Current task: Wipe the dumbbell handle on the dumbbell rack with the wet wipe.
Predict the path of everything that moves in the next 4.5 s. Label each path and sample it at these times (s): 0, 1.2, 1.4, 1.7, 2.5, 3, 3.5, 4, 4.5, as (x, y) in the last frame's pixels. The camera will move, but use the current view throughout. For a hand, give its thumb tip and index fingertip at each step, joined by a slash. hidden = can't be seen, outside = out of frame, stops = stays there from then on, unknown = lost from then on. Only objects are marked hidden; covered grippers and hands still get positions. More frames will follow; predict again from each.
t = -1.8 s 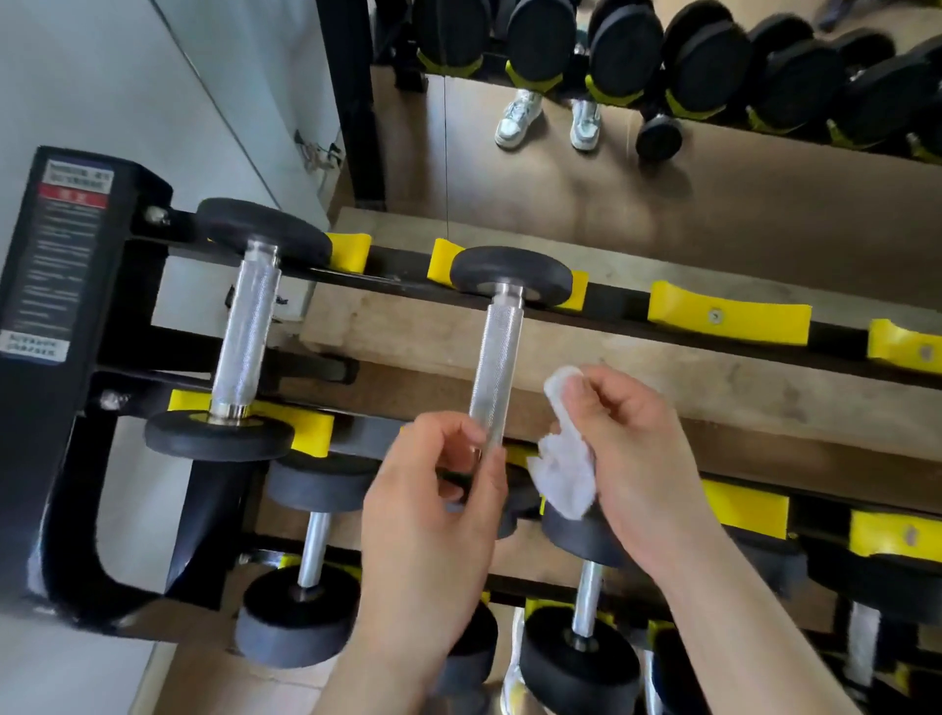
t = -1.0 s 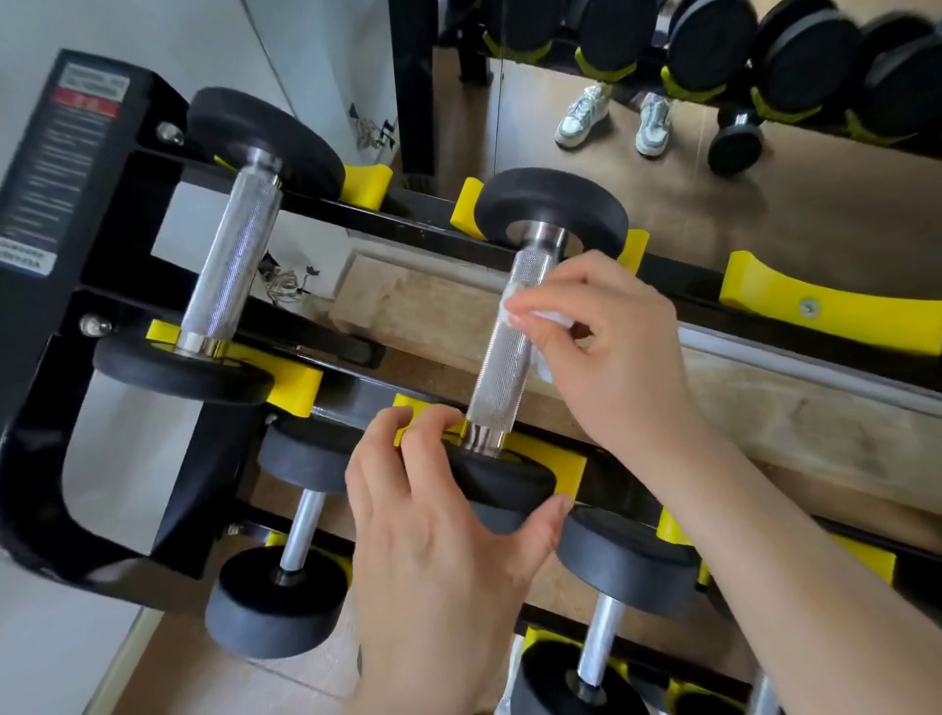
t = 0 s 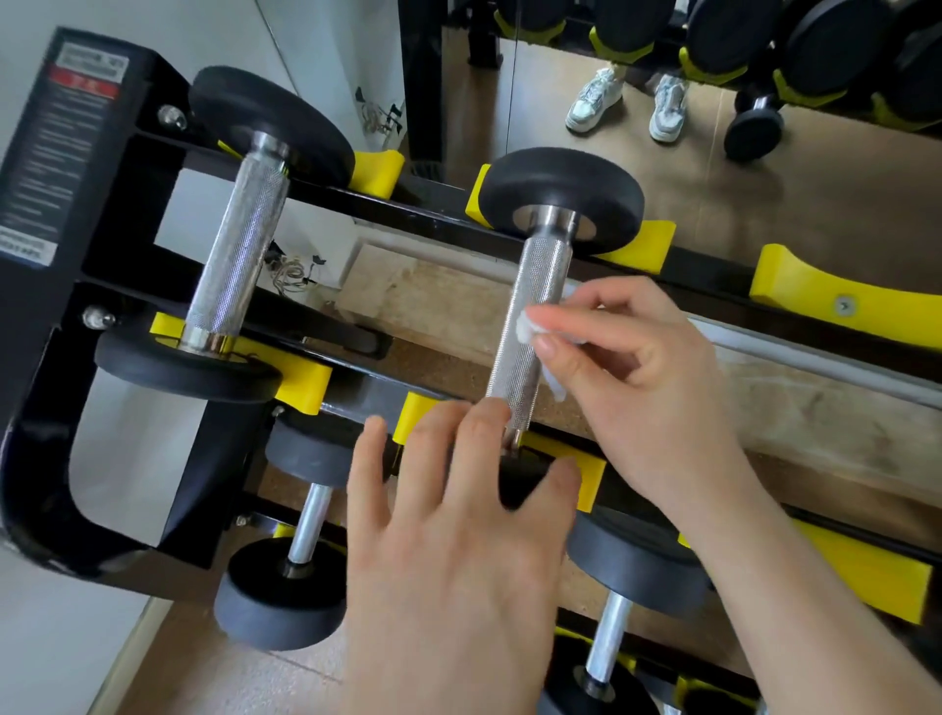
white wet wipe: (536, 339) (488, 344) (527, 279) (515, 298) (562, 320) (543, 284) (555, 336) (543, 347) (555, 306)
left hand: (556, 514)/(568, 472) (479, 494)/(547, 465) (494, 525)/(548, 485) (494, 407)/(519, 399) (539, 300)/(532, 296) (598, 447)/(517, 338) (460, 487)/(502, 486) (402, 459)/(443, 416) (585, 501)/(463, 391)
right hand: (534, 337)/(523, 313) (536, 361)/(503, 361) (561, 271)/(520, 276) (568, 303)/(515, 293) (552, 325)/(548, 319) (564, 278)/(550, 284) (536, 331)/(531, 316) (547, 329)/(533, 335) (545, 310)/(541, 317)

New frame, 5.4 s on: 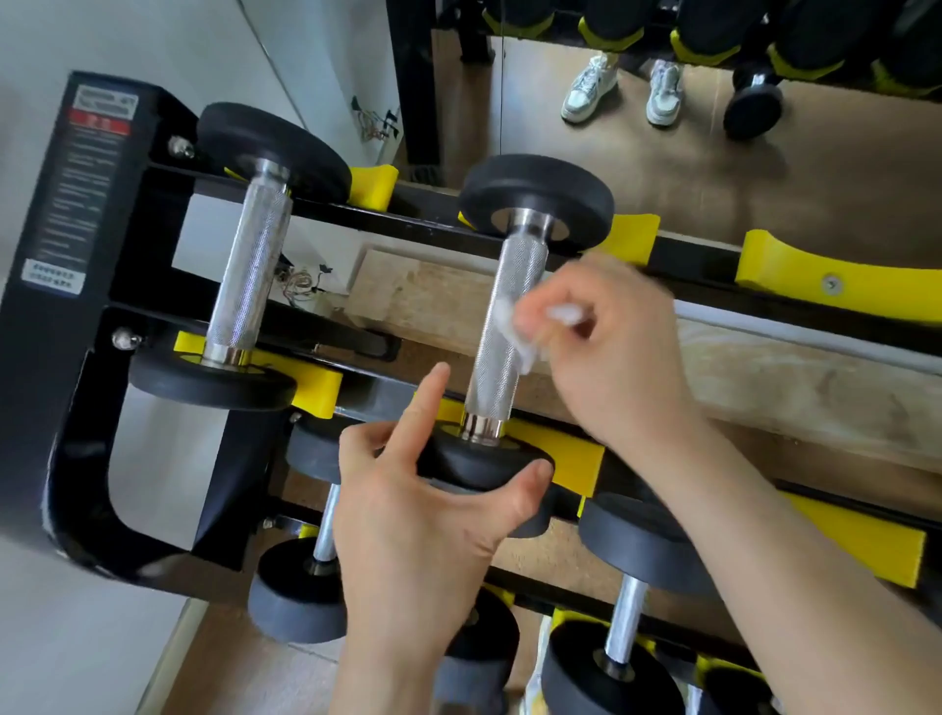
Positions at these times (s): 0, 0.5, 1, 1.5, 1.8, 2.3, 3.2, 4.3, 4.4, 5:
white wet wipe: (524, 324) (532, 338) (526, 336) (512, 264) (521, 265) (541, 331) (526, 309) (526, 325) (505, 375) (516, 380)
left hand: (559, 490)/(448, 355) (572, 487)/(495, 358) (466, 457)/(486, 499) (432, 448)/(461, 421) (434, 450)/(459, 419) (553, 518)/(481, 377) (591, 465)/(451, 396) (603, 488)/(482, 364) (592, 491)/(467, 347) (561, 480)/(473, 377)
right hand: (522, 318)/(516, 331) (520, 321)/(522, 324) (515, 333)/(524, 342) (545, 236)/(533, 240) (551, 245)/(550, 245) (533, 336)/(544, 334) (544, 317)/(535, 308) (550, 322)/(538, 319) (528, 377)/(518, 375) (531, 381)/(525, 378)

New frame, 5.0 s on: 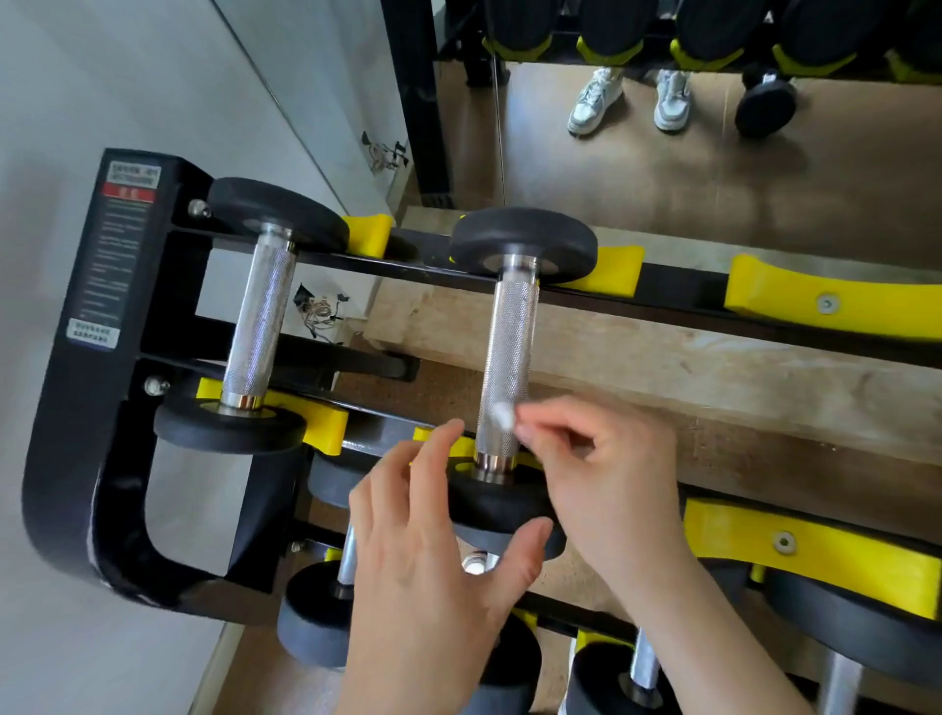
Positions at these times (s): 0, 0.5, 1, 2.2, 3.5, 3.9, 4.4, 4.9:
white wet wipe: (505, 417) (513, 354) (518, 288) (524, 286) (527, 370) (516, 432) (510, 348) (509, 514)
small black dumbbell with chrome handle: (506, 369) (508, 372) (506, 370) (509, 379) (507, 370) (487, 370) (504, 379) (514, 377)
left hand: (546, 518)/(462, 417) (554, 541)/(444, 414) (554, 538)/(457, 422) (511, 328)/(517, 292) (580, 532)/(466, 430) (569, 503)/(456, 394) (553, 533)/(457, 393) (469, 475)/(519, 482)
right hand: (519, 417)/(512, 416) (531, 338)/(531, 350) (535, 282)/(533, 291) (533, 288)/(527, 298) (510, 369)/(511, 377) (478, 427)/(475, 431) (499, 343)/(493, 349) (498, 526)/(493, 494)

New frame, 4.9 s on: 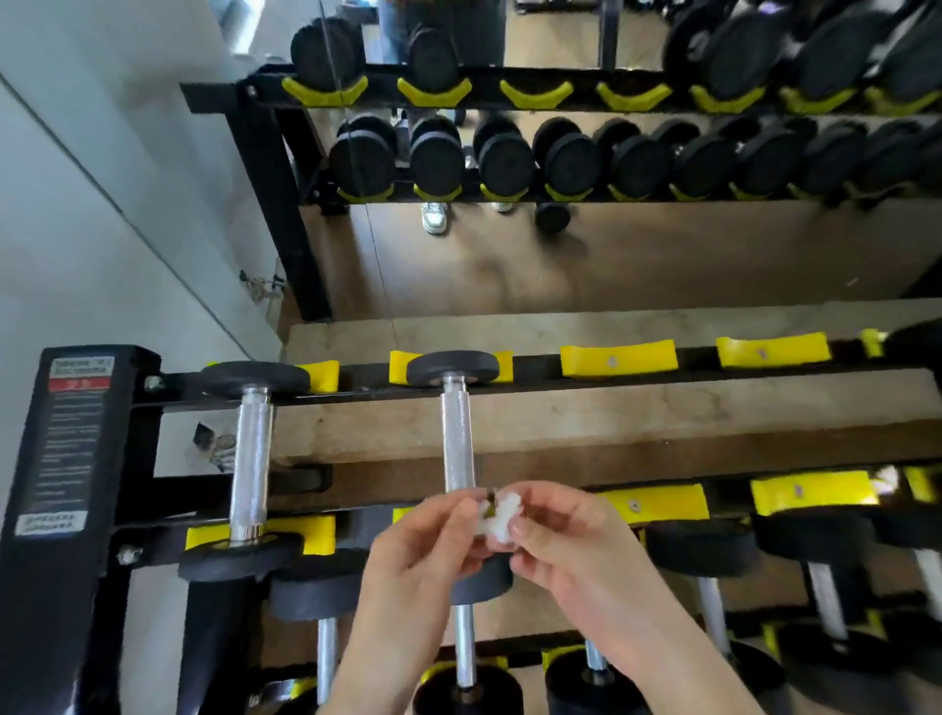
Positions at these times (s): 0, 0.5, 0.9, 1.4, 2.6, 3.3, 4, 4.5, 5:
white wet wipe: (499, 517) (778, 612) outside outside outside outside outside outside outside
left hand: (474, 505)/(499, 500) (689, 584)/(728, 561) outside unknown
right hand: (494, 527)/(489, 509) (830, 601)/(841, 612) outside outside outside outside outside outside outside

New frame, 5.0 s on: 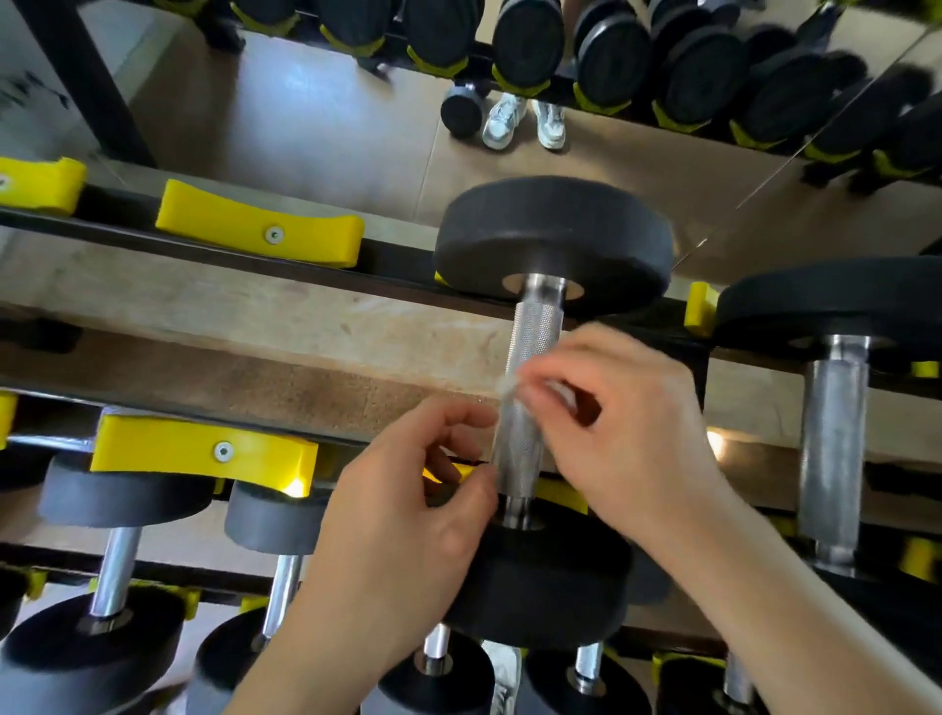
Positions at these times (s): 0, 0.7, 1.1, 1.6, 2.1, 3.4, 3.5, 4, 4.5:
white wet wipe: (530, 389) (558, 362) (546, 377) (561, 332) (546, 398) (559, 350) (543, 395) (521, 378) (528, 423)
large black dumbbell with chrome handle: (525, 401) (525, 401) (525, 401) (525, 401) (525, 401) (561, 413) (550, 410) (535, 410) (522, 406)
left hand: (504, 474)/(516, 418) (571, 402)/(519, 384) (512, 331)/(507, 355) (537, 324)/(514, 345) (588, 431)/(518, 364) (666, 612)/(541, 475) (648, 652)/(595, 551) (584, 633)/(582, 542) (526, 653)/(541, 521)
right hand: (524, 385)/(513, 374) (557, 361)/(547, 336) (543, 386)/(534, 363) (558, 331)/(553, 313) (542, 393)/(536, 389) (550, 334)/(566, 346) (531, 379)/(559, 400) (518, 372)/(533, 381) (510, 420)/(527, 427)

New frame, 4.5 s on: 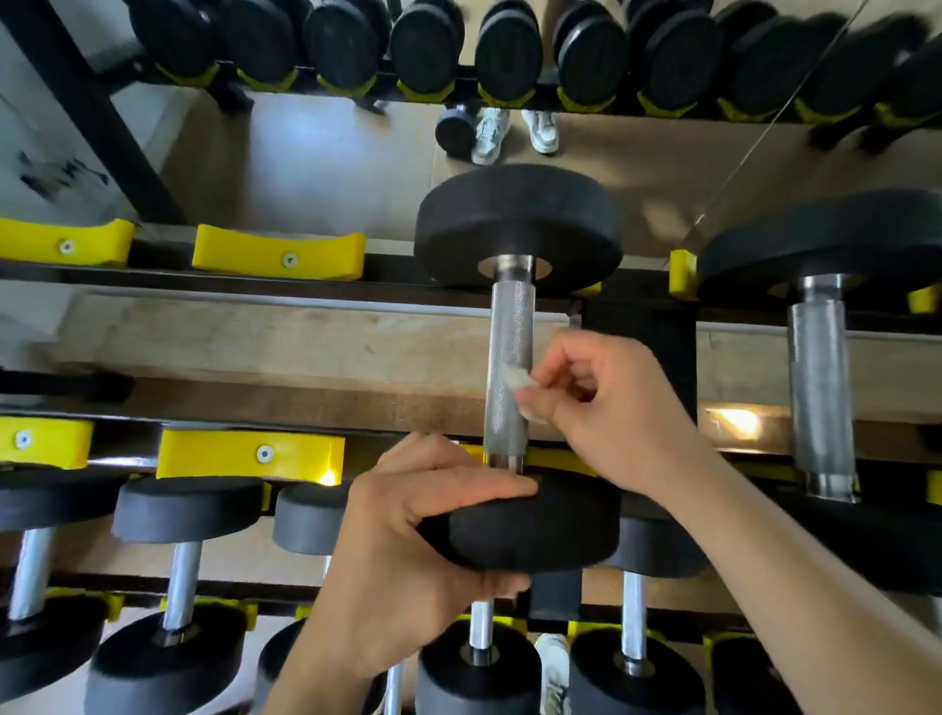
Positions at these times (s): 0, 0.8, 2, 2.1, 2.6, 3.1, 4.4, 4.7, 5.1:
white wet wipe: (523, 389) (543, 344) (565, 387) (552, 371) (573, 339) (550, 306) (541, 378) (544, 384) (524, 375)
left hand: (537, 585)/(536, 465) (598, 535)/(594, 491) (559, 356)/(505, 342) (555, 315)/(513, 327) (558, 346)/(566, 320) (538, 265)/(510, 317) (520, 388)/(517, 353) (500, 391)/(525, 356) (500, 391)/(525, 358)
right hand: (507, 388)/(522, 392) (528, 347)/(548, 356) (556, 369)/(545, 373) (543, 373)/(550, 376) (554, 346)/(544, 315) (550, 297)/(541, 274) (536, 381)/(521, 376) (530, 388)/(527, 388) (520, 376)/(515, 382)

